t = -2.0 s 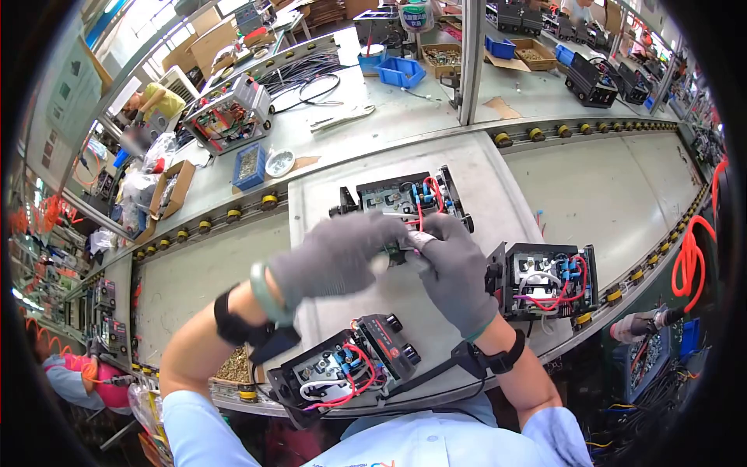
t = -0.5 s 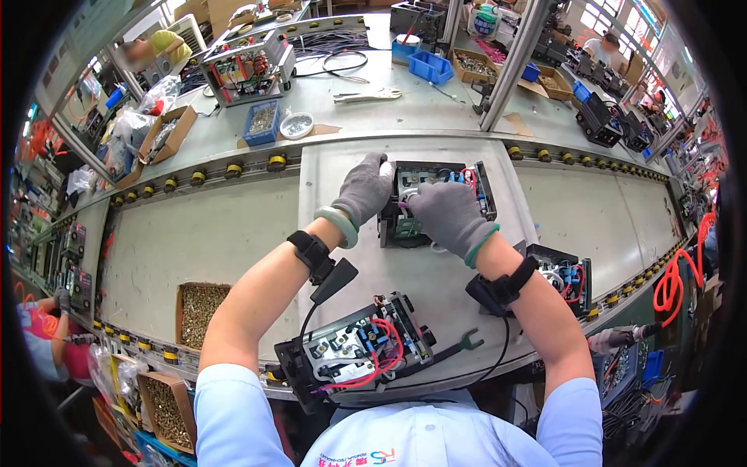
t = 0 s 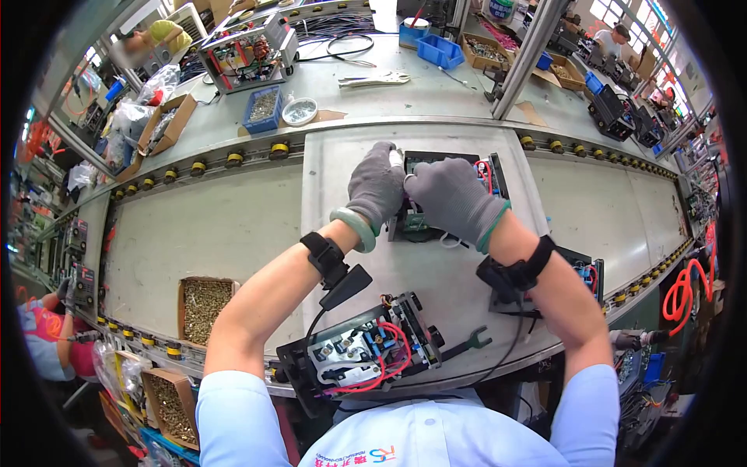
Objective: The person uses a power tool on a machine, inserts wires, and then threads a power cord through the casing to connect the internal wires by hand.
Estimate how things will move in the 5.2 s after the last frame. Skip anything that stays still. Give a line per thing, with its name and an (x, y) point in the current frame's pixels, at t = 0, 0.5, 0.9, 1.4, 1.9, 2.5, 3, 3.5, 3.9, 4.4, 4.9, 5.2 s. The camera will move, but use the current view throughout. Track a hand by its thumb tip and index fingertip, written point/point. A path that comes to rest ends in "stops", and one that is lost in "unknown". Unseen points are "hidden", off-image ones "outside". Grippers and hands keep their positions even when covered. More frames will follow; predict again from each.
open black welding machine chassis: (358, 353) (358, 353) (358, 353) (358, 353) (358, 353) (358, 353) (359, 327) (365, 323) stops
left hand: (395, 161)/(389, 151) (395, 151)/(390, 148) (393, 155)/(389, 150) (394, 156)/(390, 145) (396, 151)/(390, 151) (233, 292)/(252, 266) (263, 332)/(300, 305) (293, 265)/(304, 231) (487, 229)/(484, 180) (489, 204)/(492, 195) (487, 184)/(480, 153) (551, 301)/(567, 275)
right hand: (423, 190)/(423, 190) (428, 199)/(429, 198) (427, 198)/(431, 199) (427, 199)/(423, 197) (423, 199)/(422, 196) (469, 361)/(467, 333) (424, 353)/(431, 332) (484, 365)/(485, 349) (493, 368)/(494, 354) stops

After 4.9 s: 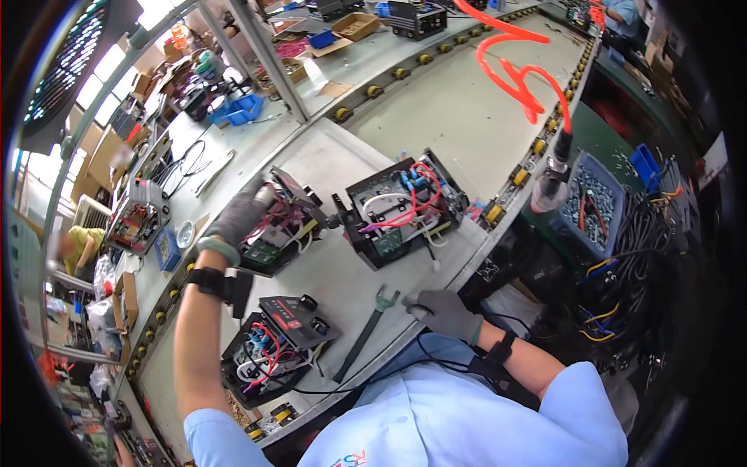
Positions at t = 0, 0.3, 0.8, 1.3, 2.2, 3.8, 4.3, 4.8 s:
left hand: (268, 196)/(260, 178) (290, 251)/(293, 220) (401, 220)/(417, 204) (406, 216)/(417, 202) (263, 227)/(249, 222) unknown

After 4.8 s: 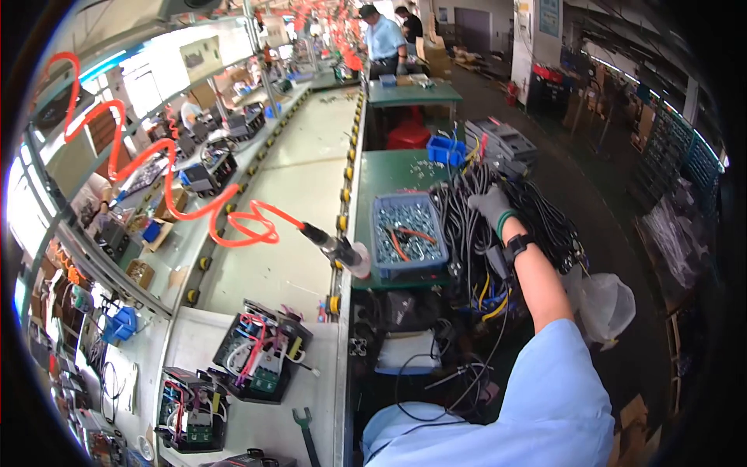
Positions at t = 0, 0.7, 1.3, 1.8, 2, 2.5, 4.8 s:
black power cord: (481, 222) (514, 164) (186, 451) hidden hidden outside hidden
bundle of black power cords: (479, 212) (508, 131) (178, 406) outside outside (228, 449) outside
left hand: outside/(229, 466) outside/(248, 429) outside/(146, 425) unknown
right hand: (470, 201)/(478, 198) (550, 191)/(498, 141) unknown

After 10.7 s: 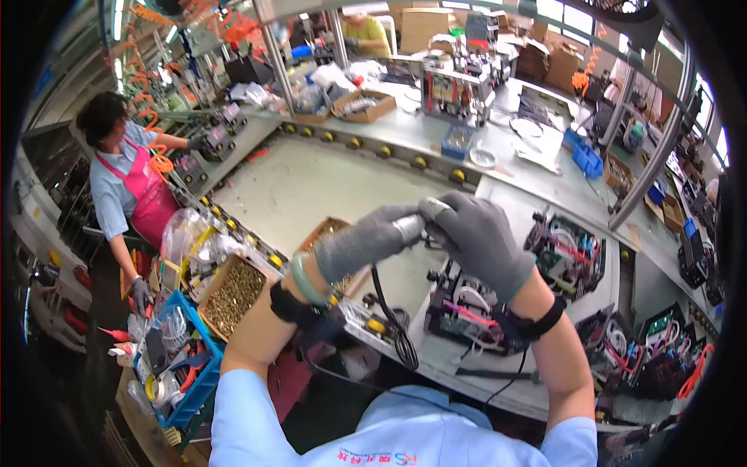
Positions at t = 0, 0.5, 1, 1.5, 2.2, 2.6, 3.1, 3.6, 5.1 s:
black power cord: (397, 327) (387, 331) (388, 329) (393, 328) (399, 328) (394, 328) (393, 326) (399, 323) (396, 270)
left hand: (424, 226)/(433, 232) (414, 270)/(415, 271) (419, 272)/(422, 272) (421, 276)/(428, 270) (429, 240)/(437, 238) (407, 273)/(412, 267) (408, 270)/(417, 265) (418, 274)/(424, 273) (383, 275)/(390, 274)
right hand: (437, 227)/(430, 211) (456, 267)/(451, 252) (467, 295)/(463, 277) (467, 294)/(464, 277) (446, 286)/(451, 279) (447, 287)/(451, 283) (448, 287)/(452, 284) (447, 286)/(452, 281) (488, 288)/(495, 292)

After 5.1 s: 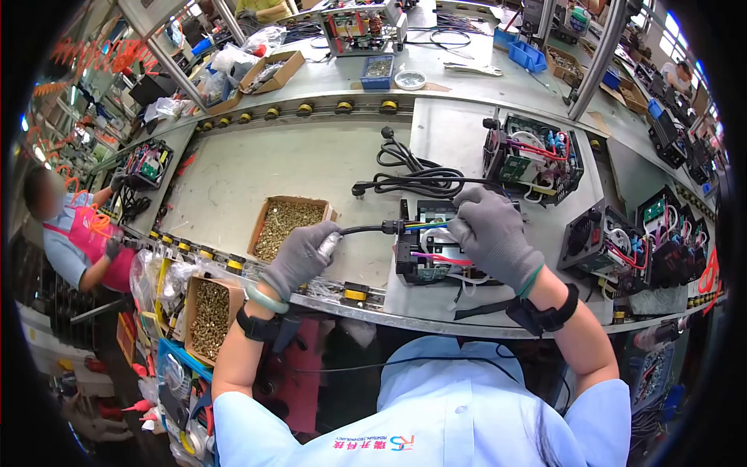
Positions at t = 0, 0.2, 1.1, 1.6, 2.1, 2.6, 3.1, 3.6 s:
black power cord: (344, 233) (340, 236) (421, 222) (451, 205) (357, 241) (425, 222) (376, 230) (375, 230)
left hand: (335, 242)/(343, 238) (337, 238)/(346, 235) (392, 233)/(392, 222) (434, 213)/(437, 201) (399, 168)/(404, 174) (412, 250)/(406, 245) (399, 261)/(403, 250) (393, 264)/(399, 250)
right hand: (455, 221)/(466, 223) (457, 214)/(462, 221) (485, 199)/(477, 207) (471, 193)/(462, 194) (429, 197)/(429, 189) (437, 248)/(437, 240) (434, 246)/(437, 244) (433, 248)/(433, 246)

